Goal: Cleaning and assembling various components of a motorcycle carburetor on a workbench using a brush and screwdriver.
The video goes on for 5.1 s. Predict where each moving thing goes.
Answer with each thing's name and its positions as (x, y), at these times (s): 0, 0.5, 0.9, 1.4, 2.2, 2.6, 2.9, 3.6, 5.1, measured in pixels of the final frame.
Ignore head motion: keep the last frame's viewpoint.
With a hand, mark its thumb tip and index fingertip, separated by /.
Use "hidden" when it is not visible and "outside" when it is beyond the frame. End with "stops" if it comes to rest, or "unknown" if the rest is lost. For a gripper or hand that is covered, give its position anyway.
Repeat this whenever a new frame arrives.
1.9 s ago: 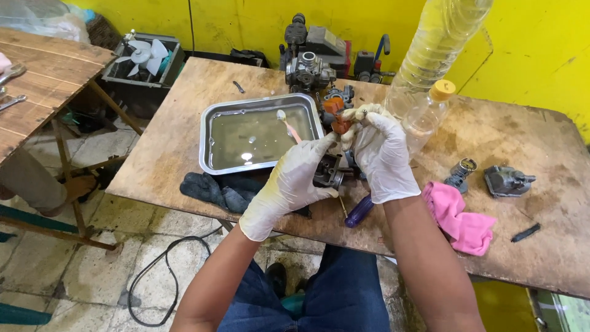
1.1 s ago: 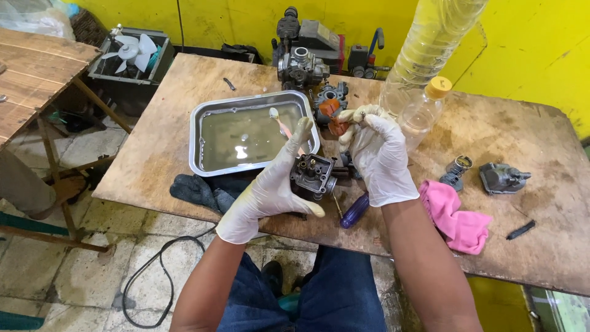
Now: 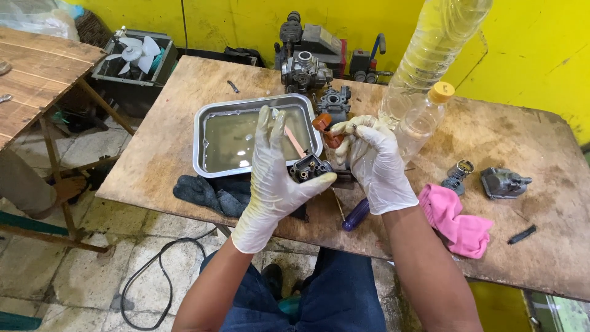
orange carburetor float: (327, 130) (312, 116) (304, 115) (307, 121) (314, 122) (316, 124) (315, 126) (313, 129) (312, 135)
left hand: (337, 177)/(278, 106) (328, 146)/(303, 94) (321, 139)/(301, 89) (323, 140)/(304, 97) (324, 142)/(304, 100) (323, 144)/(304, 102) (322, 145)/(304, 104) (320, 146)/(305, 108) (322, 154)/(311, 112)
right hand: (359, 127)/(350, 128) (335, 114)/(332, 113) (313, 132)/(313, 127) (314, 136)/(314, 129) (332, 122)/(329, 117) (336, 123)/(336, 114) (333, 126)/(333, 116) (334, 131)/(331, 125) (323, 136)/(323, 134)

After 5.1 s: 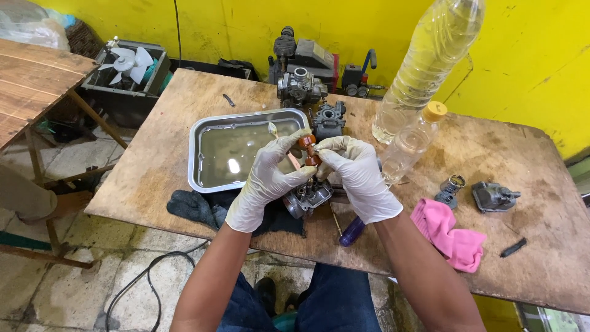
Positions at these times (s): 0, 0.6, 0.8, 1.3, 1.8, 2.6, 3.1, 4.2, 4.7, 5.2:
left hand: (320, 169)/(309, 128) (319, 173)/(310, 132) (319, 174)/(309, 134) (318, 168)/(305, 137) (318, 169)/(303, 141) (319, 173)/(305, 145) (319, 175)/(308, 148) (319, 176)/(306, 146) (319, 176)/(310, 139) (316, 175)/(314, 149)
right hand: (320, 151)/(320, 149) (318, 153)/(318, 150) (318, 153)/(317, 150) (320, 148)/(321, 146) (318, 149)/(320, 147) (319, 153)/(318, 149) (319, 153)/(315, 149) (324, 150)/(316, 141) (313, 153)/(301, 144) (314, 156)/(301, 144)

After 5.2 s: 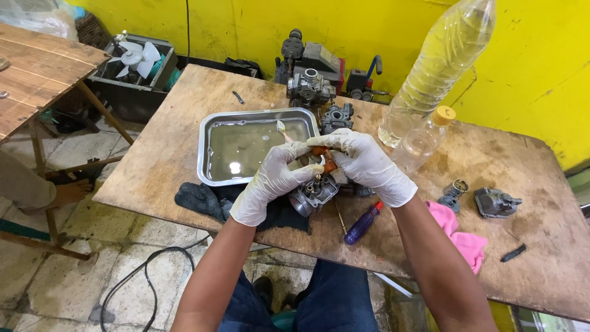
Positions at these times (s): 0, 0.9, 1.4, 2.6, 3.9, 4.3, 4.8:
orange carburetor float: (324, 158) (323, 159) (323, 164) (322, 185) (317, 184) stops
left hand: (326, 172)/(324, 147) (319, 168)/(327, 148) (312, 160)/(326, 152) (305, 146)/(328, 153) (308, 154)/(325, 149) (299, 150)/(321, 149) (305, 150)/(324, 149)
right hand: (324, 154)/(312, 142) (325, 166)/(319, 142) (321, 181)/(327, 151) (319, 200)/(308, 175) (352, 199)/(342, 191) (372, 229)/(366, 219) (412, 199)/(410, 195)

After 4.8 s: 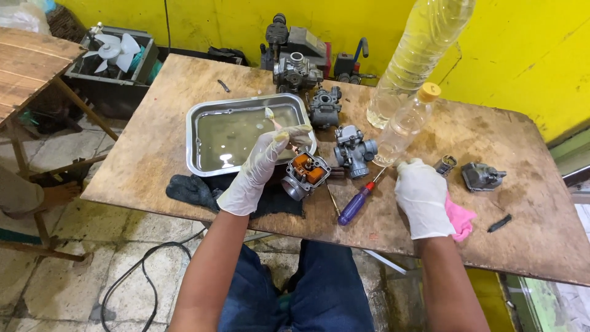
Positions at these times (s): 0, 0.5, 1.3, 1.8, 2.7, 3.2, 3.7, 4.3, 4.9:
left hand: (293, 132)/(313, 131) (294, 136)/(313, 135) (158, 101)/(206, 84) (172, 52)/(222, 72) (172, 65)/(198, 102) (182, 77)/(196, 109) (238, 131)/(237, 125) (225, 166)/(232, 157) (227, 160)/(230, 158)
right hand: (402, 177)/(399, 173) (393, 202)/(392, 196) (389, 186)/(389, 186) (383, 184)/(386, 180) unknown

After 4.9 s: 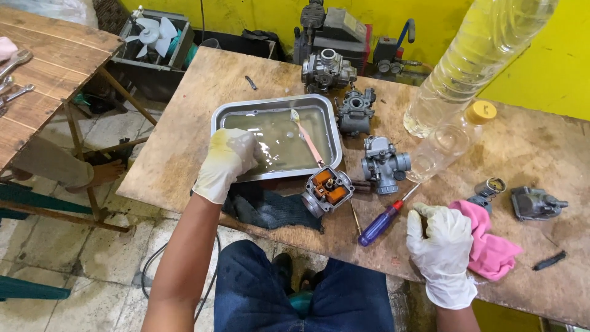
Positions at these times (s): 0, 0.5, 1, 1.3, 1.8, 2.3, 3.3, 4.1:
small metal float pin: hidden hidden hidden (260, 145) (263, 144) (280, 148) (327, 204) (328, 206)
left hand: (251, 163)/(254, 161) (257, 166)/(243, 163) (256, 166)/(246, 161) (262, 148)/(258, 146) (265, 136)/(263, 132) (283, 145)/(283, 144) (329, 188)/(331, 165) (332, 188)/(331, 166)
right hand: (416, 211)/(419, 209) (417, 211)/(418, 210) (411, 212)/(415, 207) (379, 200)/(378, 193) (287, 150)/(279, 138) (281, 154)/(282, 150) (331, 209)/(337, 207) (329, 208)/(335, 209)

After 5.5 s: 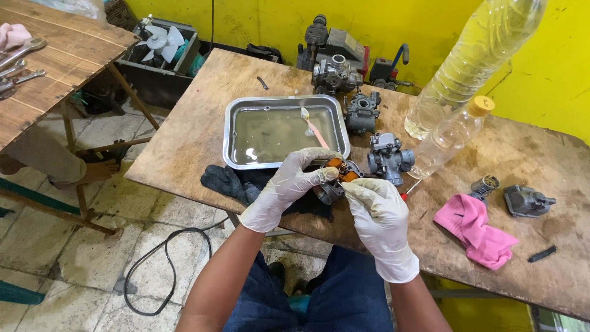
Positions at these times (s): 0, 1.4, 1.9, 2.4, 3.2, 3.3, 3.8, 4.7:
right hand: (346, 190)/(350, 186) (338, 194)/(348, 186) (342, 188)/(346, 174) (336, 193)/(335, 159) (332, 186)/(328, 166) (332, 186)/(328, 166) (338, 189)/(327, 163) (337, 187)/(324, 170)

